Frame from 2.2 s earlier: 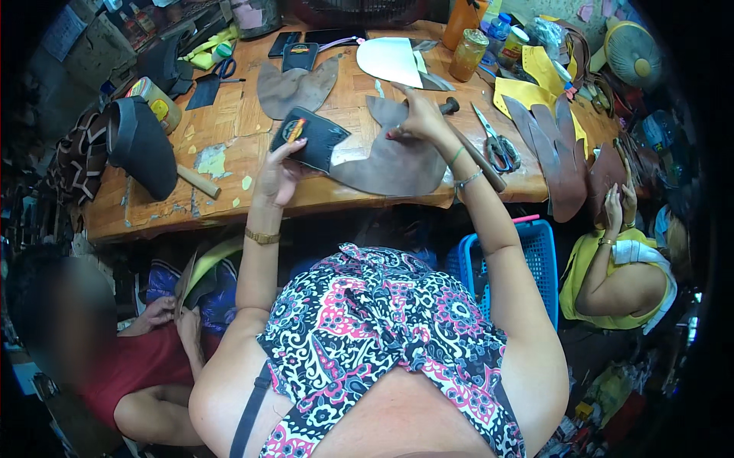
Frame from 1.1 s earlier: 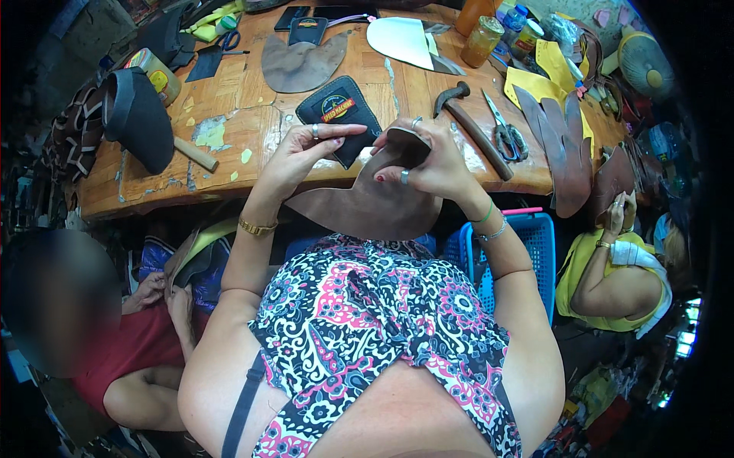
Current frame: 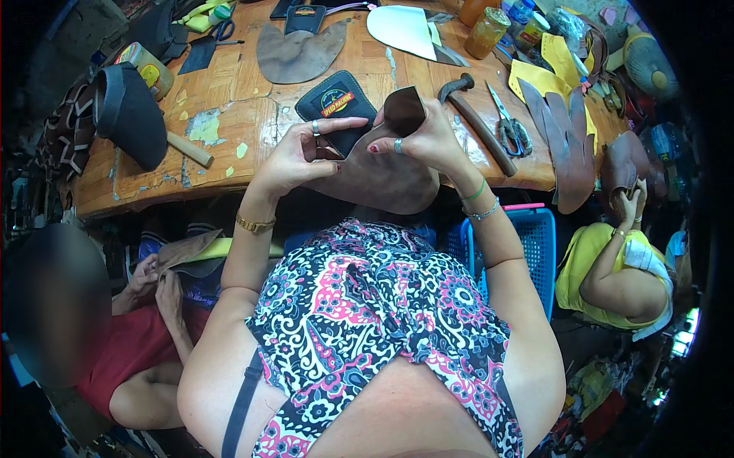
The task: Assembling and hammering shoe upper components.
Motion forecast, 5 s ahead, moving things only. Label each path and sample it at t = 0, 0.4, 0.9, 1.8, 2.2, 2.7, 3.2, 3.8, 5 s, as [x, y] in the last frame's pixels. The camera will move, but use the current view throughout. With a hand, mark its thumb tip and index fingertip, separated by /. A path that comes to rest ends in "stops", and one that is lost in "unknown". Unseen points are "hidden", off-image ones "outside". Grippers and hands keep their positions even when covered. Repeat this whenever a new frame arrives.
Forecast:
black shoe tongue with logo: [336, 111] [336, 109] [336, 111] [330, 105] [330, 103] [334, 100] [362, 100] [367, 163] [376, 173]
brown leather vamp with white lining: [378, 174] [381, 171] [386, 168] [388, 163] [396, 160] [401, 162] [404, 158] [363, 104] [375, 118]
left hand: [341, 168]/[362, 124] [346, 164]/[361, 122] [348, 161]/[362, 120] [358, 138]/[358, 114] [354, 138]/[355, 113] [354, 140]/[356, 115] [360, 140]/[296, 56] [350, 144]/[367, 132] [384, 206]/[389, 153]
right hand: [373, 150]/[381, 125] [373, 149]/[381, 124] [375, 142]/[382, 125] [370, 134]/[380, 116] [389, 137]/[407, 103] [394, 135]/[400, 117] [403, 133]/[422, 76] [404, 144]/[389, 135] [479, 126]/[482, 103]

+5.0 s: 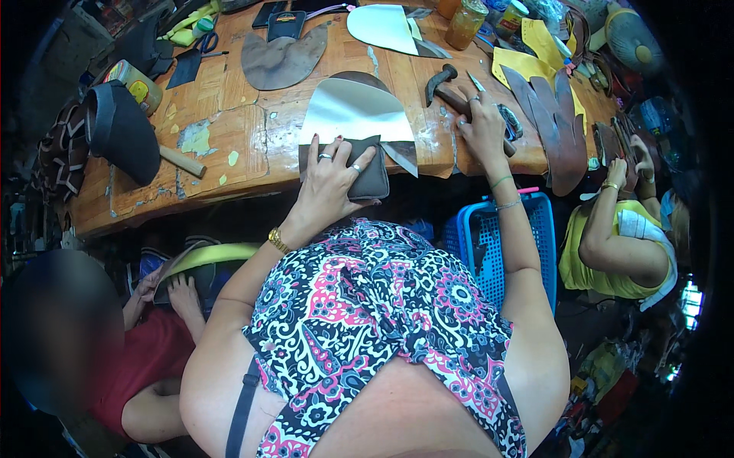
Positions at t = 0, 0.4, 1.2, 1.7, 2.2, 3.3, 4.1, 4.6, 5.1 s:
cobbler's hammer with dark wooden handle: [464, 106] [458, 83] [399, 139] [406, 130] [380, 153] [383, 122] [489, 108] [420, 139] [417, 133]
left hand: [373, 201]/[374, 148] [371, 197]/[376, 148] [371, 197]/[377, 151] [369, 194]/[377, 152] [369, 193]/[375, 154] [361, 188]/[376, 154] [367, 190]/[374, 153] [367, 190]/[372, 153] [357, 185]/[369, 146]
right hand: [463, 114]/[464, 91] [455, 102]/[461, 77] [409, 160]/[405, 132] [411, 158]/[412, 119] [395, 168]/[386, 135] [394, 149]/[387, 114] [460, 152]/[461, 134] [422, 166]/[422, 140] [423, 153]/[421, 127]

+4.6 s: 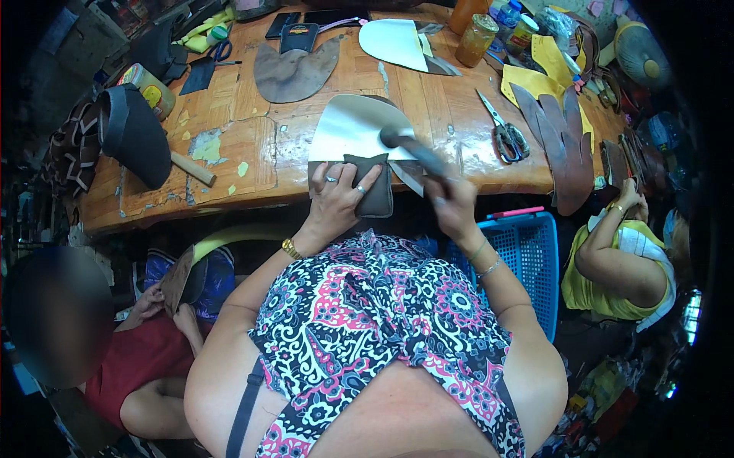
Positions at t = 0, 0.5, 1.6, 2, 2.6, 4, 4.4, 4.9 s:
black shoe tongue with logo: [369, 187] [367, 182] [299, 32] [303, 37] [313, 44] [307, 42] stops
brown leather vamp with white lining: [361, 131] [360, 128] [300, 74] [306, 77] [312, 89] [306, 87] [305, 87] [302, 83]
cobbler's hammer with dark wooden handle: [422, 157] [420, 150] [433, 101] stops
black smartphone: [336, 17] [336, 17] [336, 17] [345, 20] [348, 31] [353, 34] [351, 34] [340, 32]
left hand: [371, 203]/[378, 168] [362, 198]/[374, 160] [307, 34]/[283, 9] [323, 52]/[280, 22] [339, 65]/[293, 29] [330, 62]/[285, 27] [329, 59]/[285, 22] [330, 53]/[286, 16]
right hand: [426, 181]/[426, 155] [426, 168]/[425, 142] [429, 80]/[431, 61] [361, 26]/[369, 14] [358, 41]/[372, 26] [365, 53]/[376, 29] [365, 56]/[372, 32] [460, 118]/[455, 92]

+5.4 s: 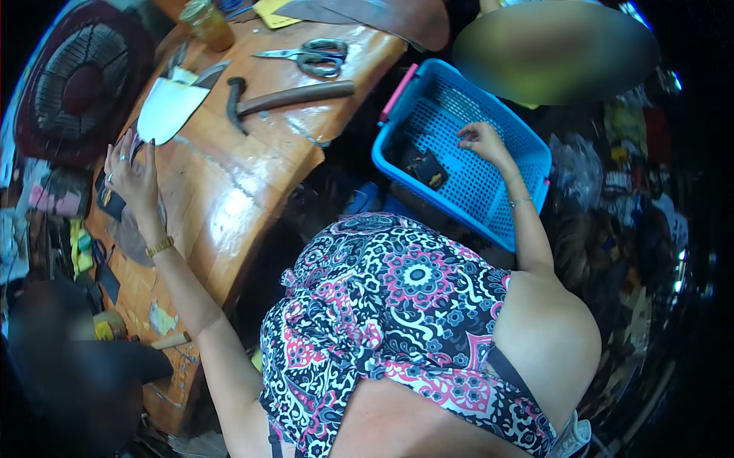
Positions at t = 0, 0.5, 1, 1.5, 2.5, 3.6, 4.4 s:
black shoe tongue with logo: [422, 167] [401, 177] [309, 189] [203, 236] [158, 259] [151, 243] [168, 244]
brown leather vamp with white lining: [170, 109] [170, 109] [170, 109] [159, 123] [153, 162] [241, 163] [234, 263]
left hand: [149, 142]/[130, 129] [293, 178]/[287, 142] [337, 191]/[287, 114] [189, 249]/[187, 234] [176, 267]/[136, 264] [166, 248]/[158, 230] [196, 249]/[190, 230]
right hand: [460, 144]/[459, 135] [420, 192]/[421, 175] [337, 186]/[308, 166] [147, 135]/[158, 100] [203, 134]/[166, 142] [303, 170]/[249, 177] [226, 233]/[211, 207]

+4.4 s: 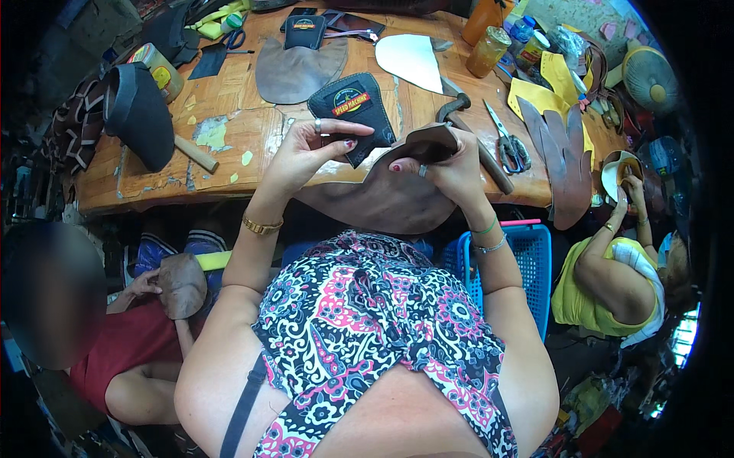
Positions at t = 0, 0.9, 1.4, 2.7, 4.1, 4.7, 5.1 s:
black shoe tongue with logo: [353, 116] [345, 117] [344, 117] [332, 116] [350, 104] [372, 112] [387, 112]
brown leather vamp with white lining: [388, 192] [388, 184] [387, 181] [387, 165] [400, 177] [394, 192] [388, 190]
left hand: [352, 145]/[368, 132] [344, 167]/[364, 133] [354, 165]/[362, 132] [355, 154]/[351, 132] [361, 153]/[351, 98] [369, 150]/[333, 60] [358, 157]/[367, 111]
right hand: [394, 169]/[405, 145] [384, 156]/[398, 134] [382, 152]/[395, 134] [410, 161]/[402, 137] [407, 151]/[412, 123] [406, 163]/[405, 131] [399, 160]/[409, 117]

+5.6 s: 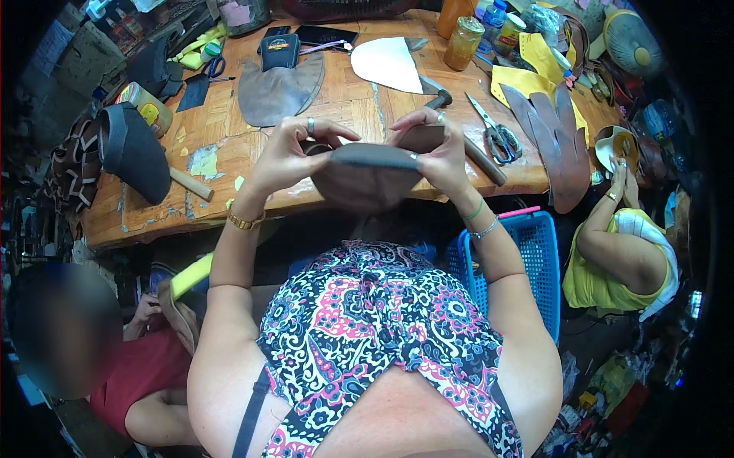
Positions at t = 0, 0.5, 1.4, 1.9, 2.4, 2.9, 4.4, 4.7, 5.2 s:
cobbler's hammer with dark wooden handle: [470, 147] [470, 147] [470, 147] [453, 137] [485, 137] [392, 174] [396, 159] [382, 159] [362, 177]
black shoe tongue with logo: [374, 158] [367, 196] [374, 198] [373, 198] [373, 199] [374, 199] [372, 198] [373, 199] [374, 204]
brown leather vamp with white lining: [365, 187] [363, 134] [361, 139] [361, 139] [360, 139] [360, 138] [353, 140] [352, 141] [360, 138]
left hand: [342, 159]/[349, 144] [342, 180]/[351, 174] [371, 235]/[382, 177] [368, 228]/[385, 177] [369, 229]/[383, 178] [373, 227]/[385, 177] [368, 229]/[381, 182] stops
right hand: [393, 157]/[395, 129] [391, 184]/[382, 174] [402, 200]/[381, 168] [464, 151]/[464, 123] [472, 173]/[489, 150] [416, 200]/[414, 168] [414, 189]/[422, 155] [405, 187]/[408, 150] [383, 194]/[373, 160]

